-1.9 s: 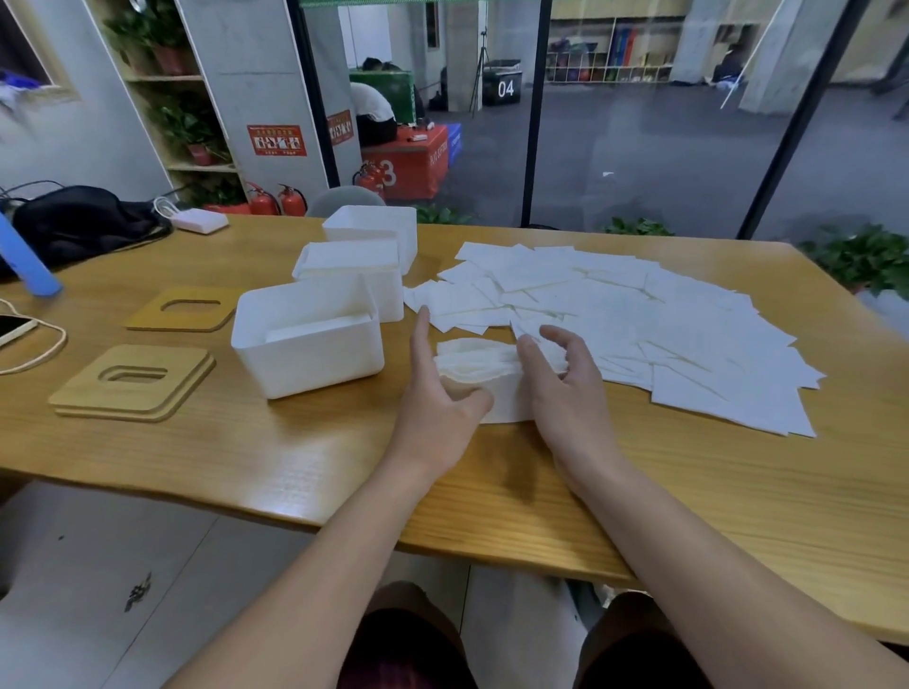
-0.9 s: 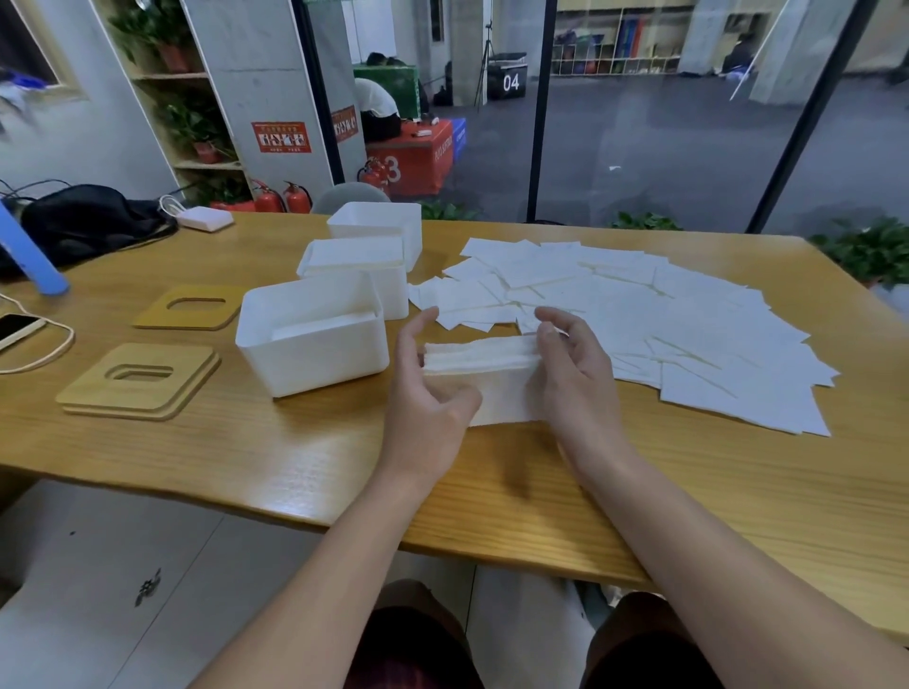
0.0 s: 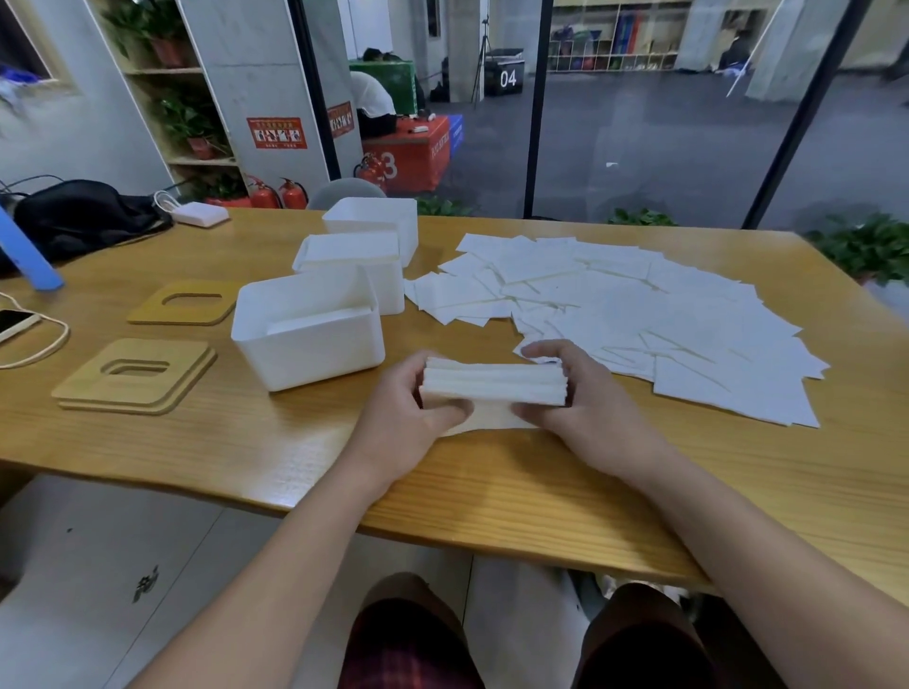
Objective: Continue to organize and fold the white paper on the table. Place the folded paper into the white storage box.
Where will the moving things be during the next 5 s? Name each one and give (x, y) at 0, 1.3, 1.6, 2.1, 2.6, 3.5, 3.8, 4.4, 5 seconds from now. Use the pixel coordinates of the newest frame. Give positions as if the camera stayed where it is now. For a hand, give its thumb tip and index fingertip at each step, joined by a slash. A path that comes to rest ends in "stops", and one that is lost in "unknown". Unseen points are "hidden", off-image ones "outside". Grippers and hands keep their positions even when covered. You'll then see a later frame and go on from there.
thick stack of white tissues: (493, 392) (307, 285) (308, 305) (314, 311) stops
white folded tissue: hidden hidden hidden hidden hidden (535, 341) (539, 318) (502, 370) (501, 373)
left hand: (469, 407)/(464, 380) (241, 281)/(270, 282) (239, 290)/(273, 291) (272, 284)/(280, 303) (456, 300)/(467, 307) (476, 305)/(474, 302) (499, 319)/(501, 316) (486, 327)/(489, 327) (509, 319)/(514, 303)
right hand: (513, 404)/(520, 354) (338, 274)/(340, 264) (344, 294)/(346, 290) (342, 275)/(341, 285) (502, 340)/(516, 314) (509, 338)/(513, 329) (518, 329)/(532, 278) (532, 350)/(528, 341) (529, 340)/(531, 312)

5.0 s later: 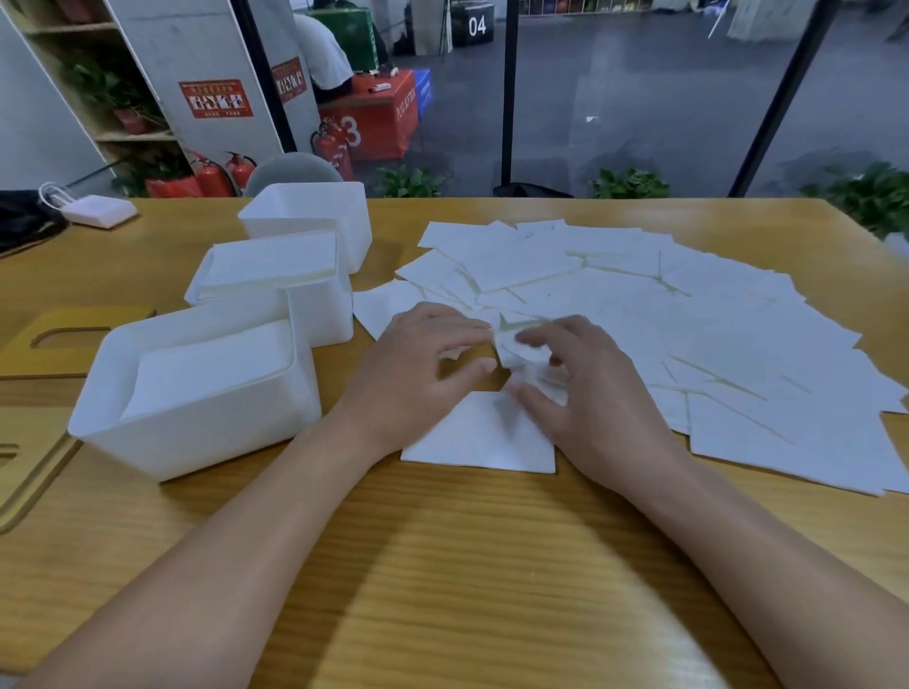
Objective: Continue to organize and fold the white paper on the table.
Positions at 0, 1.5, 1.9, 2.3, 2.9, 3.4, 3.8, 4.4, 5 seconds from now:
white folded tissue: (533, 362) (476, 433) (477, 437) (477, 437) (477, 437) hidden hidden hidden hidden
white folded tissue: (395, 305) (395, 305) (403, 317) (472, 359) (494, 369) (475, 433) (453, 452) stops
white folded tissue: hidden hidden hidden hidden (417, 386) (419, 379) (421, 374) (426, 368) (447, 352)
left hand: (487, 359)/(493, 333) (443, 375)/(445, 366) (448, 367)/(449, 368) (478, 385)/(488, 381) (434, 342)/(436, 320) (443, 363)/(453, 350) (393, 368)/(449, 358) (404, 334)/(423, 339) (438, 339)/(479, 327)
right hand: (516, 386)/(517, 346) (530, 405)/(531, 382) (517, 401)/(520, 388) (511, 398)/(508, 324) (538, 350)/(529, 344) (530, 390)/(529, 372) (522, 402)/(526, 382) (505, 418)/(506, 402) (472, 405)/(480, 366)

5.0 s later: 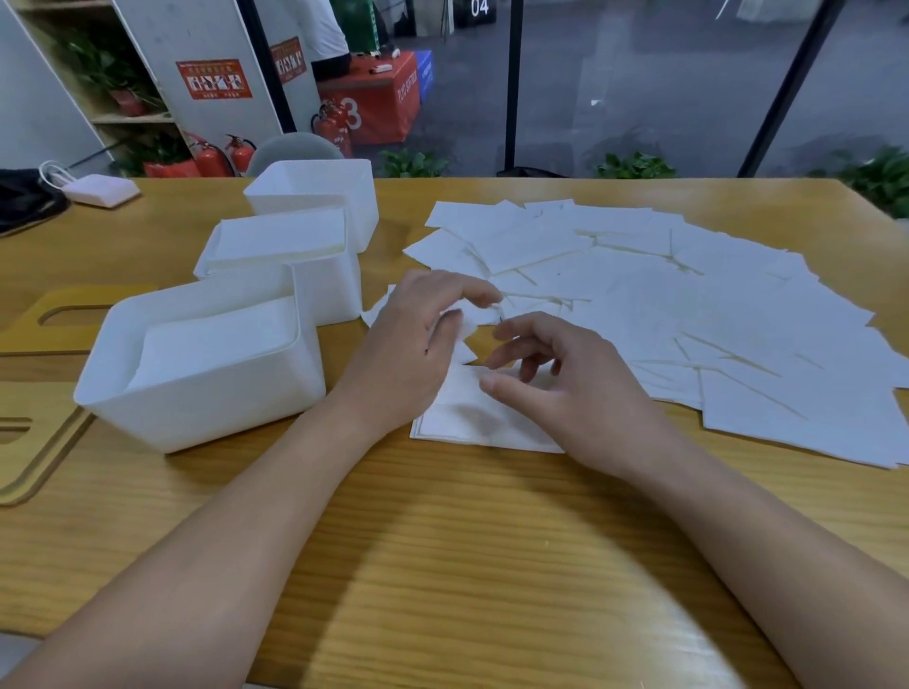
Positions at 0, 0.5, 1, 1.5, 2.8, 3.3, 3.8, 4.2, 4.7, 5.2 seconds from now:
white folded tissue: (462, 324) (449, 348) (450, 317) (499, 369) (498, 410) (498, 410) hidden hidden hidden hidden
white folded tissue: (456, 305) (456, 305) (456, 305) (456, 305) (453, 327) (510, 350) (507, 372) (501, 402) (489, 405) (489, 405)
white folded tissue: hidden hidden hidden hidden hidden hidden hidden hidden (532, 360) (506, 344)
left hand: (451, 313)/(493, 300) (420, 339)/(469, 322) (414, 287)/(430, 283) (501, 353)/(511, 254) (467, 331)/(485, 318) (492, 339)/(495, 339) (469, 317)/(478, 307) (477, 358)/(480, 348) (480, 358)/(489, 348) (466, 337)/(481, 333)
right hand: (487, 377)/(494, 339) (492, 410)/(493, 392) (491, 411)/(490, 389) (523, 340)/(527, 353) (529, 346)/(528, 323) (544, 337)/(536, 335) (547, 342)/(548, 339) (532, 370)/(536, 353) (495, 381)/(506, 350) (525, 366)/(540, 340)

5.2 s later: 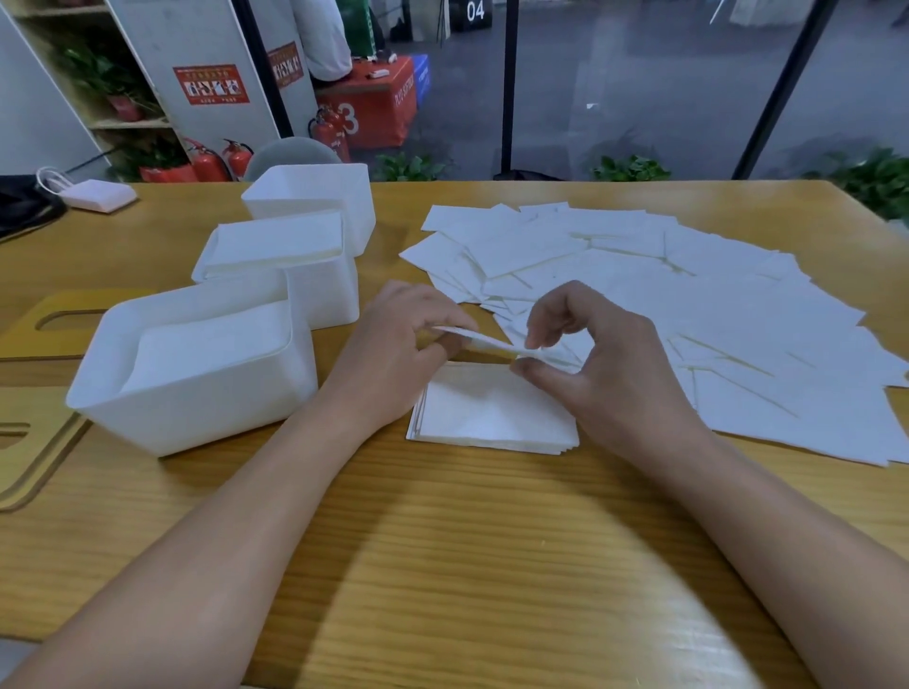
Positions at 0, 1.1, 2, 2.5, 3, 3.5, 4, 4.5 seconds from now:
white folded tissue: (500, 345) (473, 407) (473, 407) (473, 407) (473, 407) (473, 407) (473, 407) hidden
white folded tissue: hidden (519, 329) (523, 333) (526, 333) (521, 338) (469, 330) (494, 320) (499, 402)
left hand: (463, 339)/(477, 335) (470, 338)/(464, 343) (471, 350)/(468, 338) (472, 349)/(467, 337) (462, 329)/(469, 325) (467, 324)/(466, 284) (481, 315)/(450, 252) (466, 346)/(469, 344)
right hand: (520, 367)/(535, 341) (499, 378)/(513, 340) (492, 379)/(507, 342) (493, 377)/(507, 350) (482, 378)/(502, 328) (472, 406)/(467, 375) (536, 328)/(517, 331) (535, 367)/(540, 340)

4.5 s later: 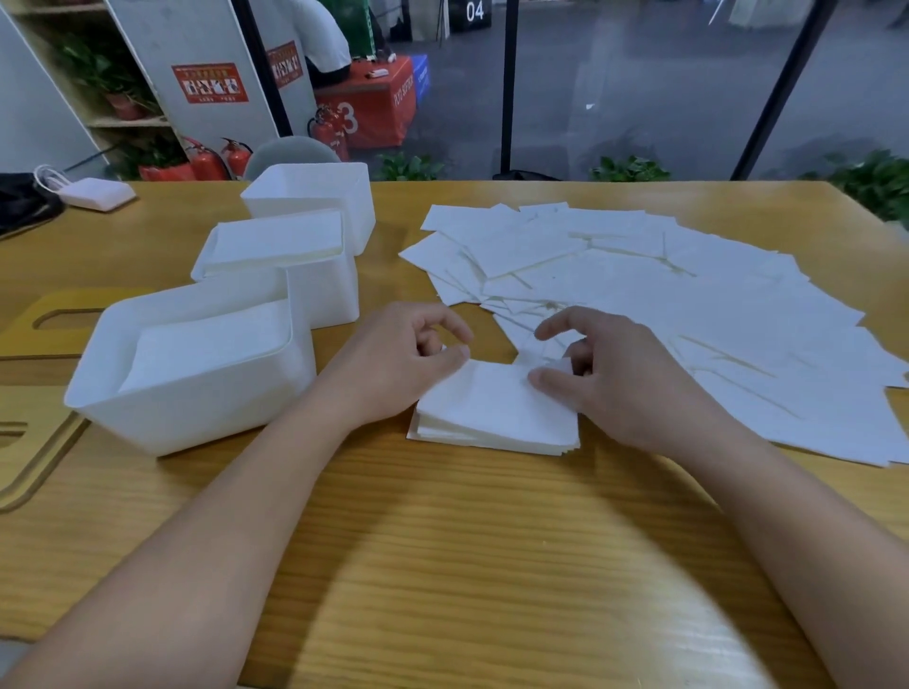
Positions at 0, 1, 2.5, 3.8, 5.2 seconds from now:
white folded tissue: (500, 402) (482, 410) hidden hidden hidden
white folded tissue: (533, 334) (504, 329) (490, 406) (513, 430) hidden
white folded tissue: hidden hidden (522, 341) (487, 367) (490, 428)
left hand: (467, 346)/(470, 344) (471, 348)/(476, 313) (483, 369)/(474, 356) (460, 338)/(478, 260) (483, 366)/(484, 365)
right hand: (536, 367)/(541, 340) (486, 364)/(497, 339) (509, 369)/(516, 341) (528, 301)/(534, 262) (493, 389)/(501, 367)

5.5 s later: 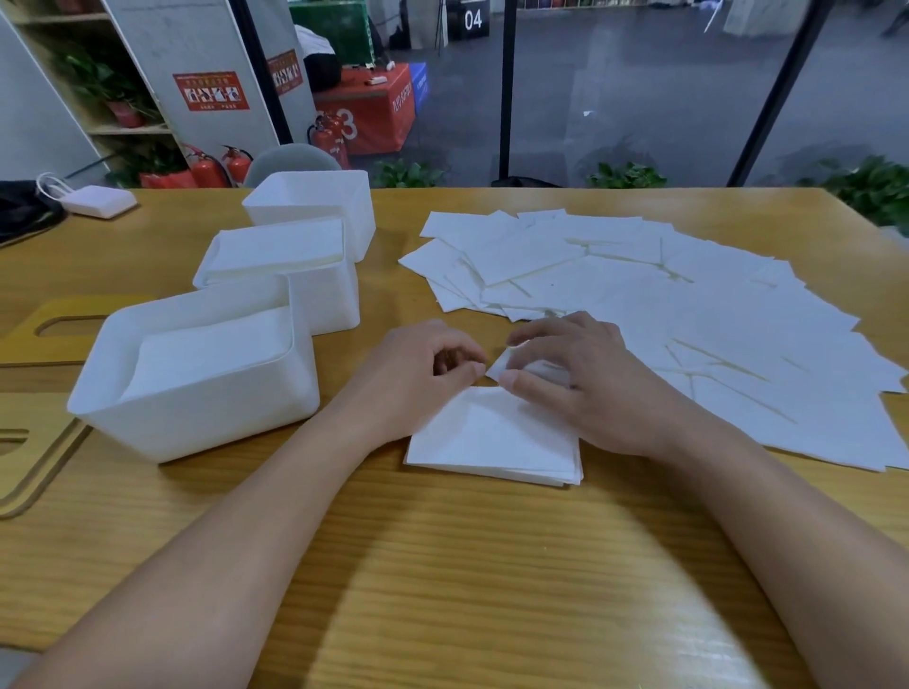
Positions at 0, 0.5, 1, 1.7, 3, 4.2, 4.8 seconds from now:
white folded tissue: (520, 367) (495, 365) (474, 340) (481, 336) (487, 431) (488, 430) hidden
white folded tissue: hidden hidden hidden hidden (478, 336) (515, 341) (492, 430)
left hand: (482, 364)/(488, 360) (476, 350)/(470, 337) (404, 294)/(414, 306) (439, 341)/(452, 335) (447, 383)/(460, 367) (472, 309)/(464, 268) (466, 389)/(482, 359)
right hand: (504, 375)/(502, 378) (481, 397)/(468, 350) (483, 397)/(488, 376) (518, 379)/(501, 364) (529, 401)/(534, 372) (561, 322)/(551, 298) (525, 393)/(531, 368)

